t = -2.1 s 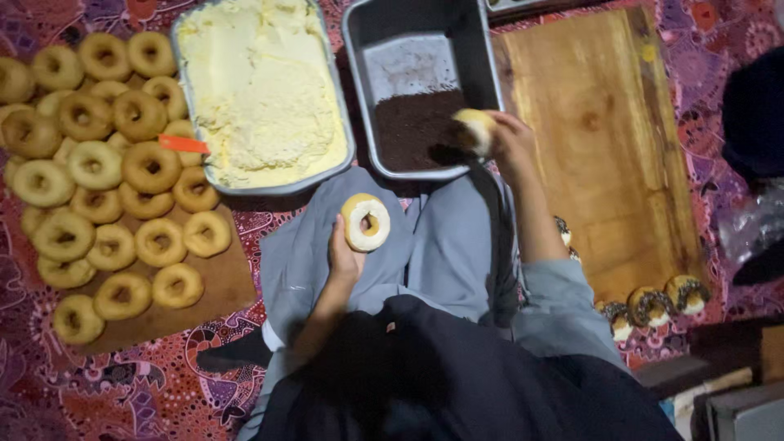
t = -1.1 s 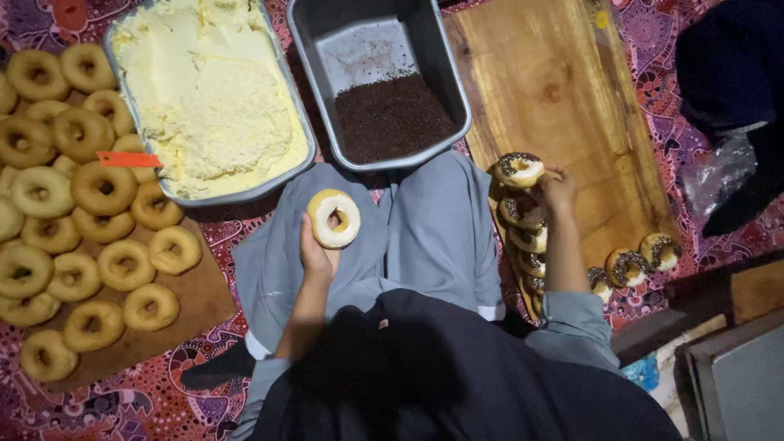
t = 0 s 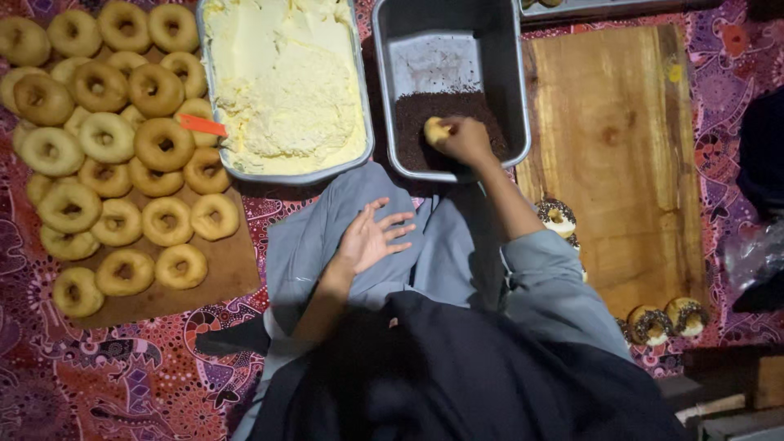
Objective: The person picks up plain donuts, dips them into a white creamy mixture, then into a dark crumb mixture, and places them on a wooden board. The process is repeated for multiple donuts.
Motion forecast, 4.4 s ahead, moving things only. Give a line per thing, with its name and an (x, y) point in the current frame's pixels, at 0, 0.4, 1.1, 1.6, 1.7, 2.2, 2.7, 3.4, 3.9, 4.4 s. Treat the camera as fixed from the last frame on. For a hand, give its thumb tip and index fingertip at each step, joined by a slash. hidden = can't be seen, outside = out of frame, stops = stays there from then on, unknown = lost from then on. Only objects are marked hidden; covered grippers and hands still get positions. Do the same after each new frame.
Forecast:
cream-topped ring donut: (439, 131) (529, 156) (548, 188) stops
golden ring donut: (181, 266) (181, 266) (181, 266) (181, 266) (181, 266) (181, 266) (181, 266) (185, 250) (308, 255) (341, 196)
golden ring donut: (125, 272) (125, 272) (125, 272) (125, 272) (125, 272) (125, 272) (125, 272) (159, 244) (286, 228) (302, 227)
left hand: (367, 203)/(388, 200) (367, 201)/(391, 199) (368, 200)/(390, 198) (367, 200)/(389, 196) (367, 201)/(389, 197) (366, 203)/(388, 199) (176, 249)/(185, 251) (195, 254)/(176, 254) (311, 258)/(307, 238) (321, 236)/(293, 220)
right hand: (440, 144)/(438, 134) (562, 154)/(551, 149) (570, 213)/(596, 199) (537, 221)/(583, 191) (530, 214)/(577, 185) (536, 204)/(584, 165) (542, 197)/(592, 176) (369, 196)/(381, 165) (323, 230)/(318, 235) (374, 187)/(361, 173)

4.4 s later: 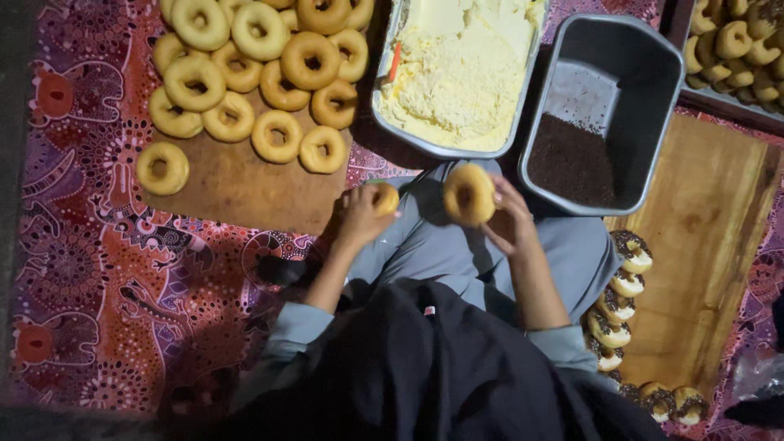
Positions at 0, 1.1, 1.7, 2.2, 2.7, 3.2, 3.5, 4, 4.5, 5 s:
golden ring donut: (469, 194) (426, 134) (449, 199) (509, 212) (491, 238) (494, 214) (473, 198) (477, 218) (565, 170) (658, 233)
golden ring donut: (381, 198) (390, 167) (405, 183) (441, 197) (436, 194) (423, 209) (403, 212) (433, 206) (472, 232) (457, 234)
left hand: (396, 215)/(375, 189) (353, 159)/(386, 146) (379, 164)/(415, 158) (412, 183)/(445, 172) (408, 184)/(443, 180) (389, 188)/(426, 181) (363, 192)/(395, 197) (410, 191)/(439, 185) (447, 207)/(473, 213) (429, 210)/(456, 213)
right hand: (497, 197)/(483, 177) (421, 160)/(420, 134) (452, 221)/(452, 196) (472, 232)/(488, 209) (481, 259)/(488, 241) (469, 241)/(474, 210) (445, 229)/(454, 202) (476, 255)/(475, 214) (543, 185)/(543, 174) (667, 248)/(662, 232)

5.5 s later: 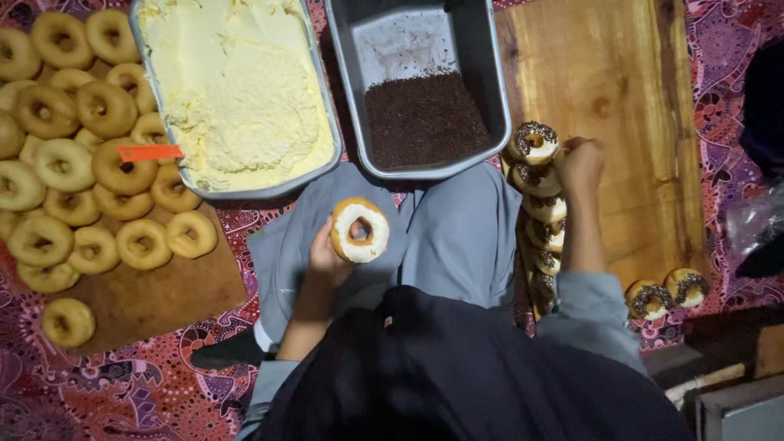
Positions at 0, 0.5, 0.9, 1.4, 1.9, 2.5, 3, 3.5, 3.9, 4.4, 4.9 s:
golden ring donut: (359, 230) (434, 118) (420, 125) (554, 135) (530, 121) stops
golden ring donut: (190, 234) (190, 234) (190, 234) (190, 234) (190, 234) (190, 234) (136, 232) (274, 236) (217, 168) (214, 145) (171, 234)
golden ring donut: (143, 244) (143, 244) (143, 244) (143, 244) (143, 244) (143, 244) (196, 250) (256, 257) (240, 235) (246, 219) (246, 225)
left hand: (330, 213)/(355, 223) (342, 210)/(366, 203) (337, 210)/(365, 203) (356, 202)/(381, 195) (376, 206)/(388, 200) (193, 237)/(207, 241) (157, 228)/(132, 260) (242, 248)/(261, 229) (209, 230)/(234, 213) (219, 222)/(238, 203) (218, 218)/(232, 201)
right hand: (561, 148)/(564, 139) (454, 108)/(442, 99) (409, 135)/(409, 131) (593, 127)/(578, 117) (564, 105)/(565, 103) (556, 160)/(563, 147) (493, 144)/(499, 131) (292, 215)/(299, 194) (258, 184)/(242, 163) (253, 171)/(233, 154) (244, 224)/(205, 205)

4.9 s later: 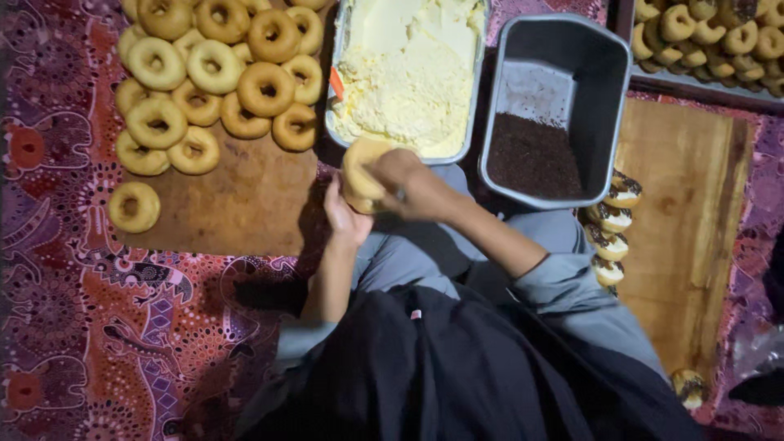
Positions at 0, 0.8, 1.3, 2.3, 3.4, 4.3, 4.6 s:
golden ring donut: (369, 165) (388, 165) (415, 167) (581, 178) (625, 174) stops
golden ring donut: (360, 194) (356, 180) (380, 187) (457, 218) (517, 219) (634, 177) (665, 156)
left hand: (332, 179)/(350, 169) (326, 181)/(350, 159) (345, 177)/(377, 162) (425, 204)/(451, 204) (462, 210)/(474, 213) (454, 197)/(475, 200) (450, 194)/(474, 197)
right hand: (390, 187)/(372, 158) (389, 193)/(384, 167) (411, 200)/(406, 172) (617, 185)/(607, 167) (529, 208)/(511, 197) (656, 193)/(641, 187) (670, 176)/(684, 169)

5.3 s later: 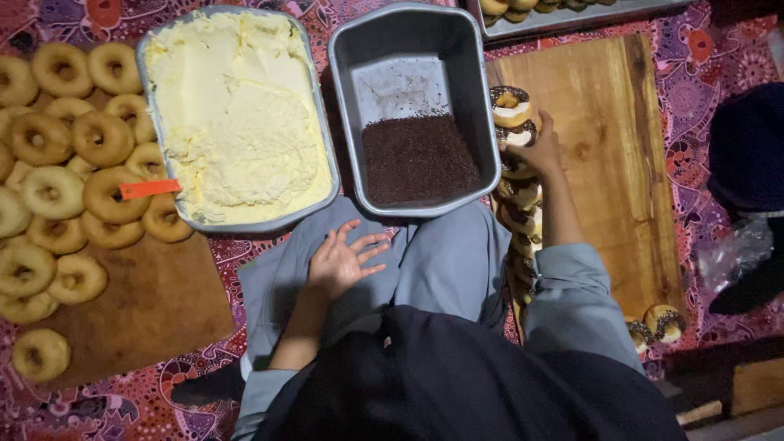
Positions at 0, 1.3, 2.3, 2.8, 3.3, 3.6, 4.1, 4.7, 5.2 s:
golden ring donut: (40, 355) (40, 355) outside (128, 232) (303, 253) (272, 298) (270, 323) (313, 298) (325, 291)
golden ring donut: (23, 269) (23, 269) (23, 269) (107, 238) (231, 282) (269, 288) (275, 287) outside outside
left hand: (331, 228)/(360, 222) (73, 319)/(4, 343) outside (124, 246)/(86, 244) (229, 286)/(212, 277) (244, 284)/(265, 265) (247, 285)/(272, 265) outside outside
right hand: (508, 149)/(546, 110) (504, 198)/(535, 187) (488, 204)/(503, 191) (367, 212)/(371, 196) (314, 264)/(313, 238) (287, 311)/(280, 284) (286, 345)/(269, 307) (324, 311)/(313, 278) (334, 304)/(327, 272)

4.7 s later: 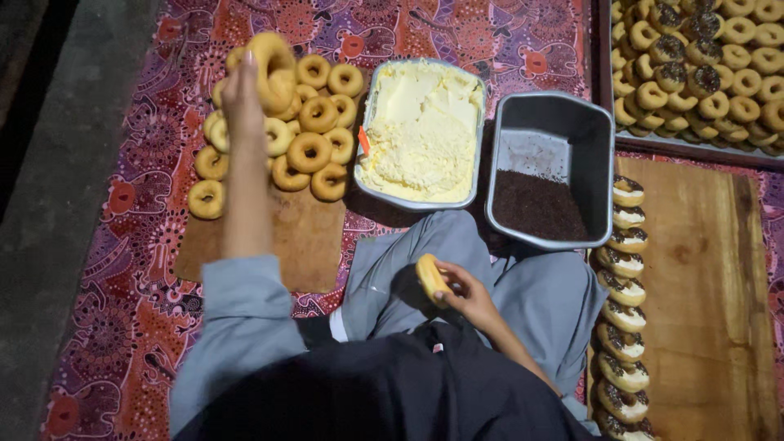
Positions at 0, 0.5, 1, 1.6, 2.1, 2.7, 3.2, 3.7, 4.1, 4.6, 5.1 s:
golden ring donut: (432, 279) (440, 282) (405, 181) (401, 160) (410, 158) (402, 222) (438, 213) (456, 220) (459, 230) (464, 230) (441, 237)
golden ring donut: (270, 74) (271, 111) (325, 199) (369, 221) (374, 220) (383, 224) (398, 228) (397, 206) (444, 205) (406, 217) (407, 235)
left hand: (245, 59)/(262, 70) (250, 78)/(248, 96) (299, 192)/(317, 186) (343, 213)/(362, 206) (345, 211)/(368, 204) (373, 216)/(384, 203) (373, 224)/(392, 212) (396, 229)/(392, 222) (442, 228)/(438, 215) (375, 212)/(391, 206) (385, 230)/(410, 221)
right hand: (438, 293)/(437, 264) (446, 295)/(446, 269) (412, 206)/(408, 183) (402, 179)/(397, 160) (406, 178)/(401, 160) (403, 242)/(408, 217) (428, 239)/(432, 209) (483, 215)/(466, 202) (478, 218)/(455, 206) (496, 225)/(471, 214) (429, 262)/(436, 236)

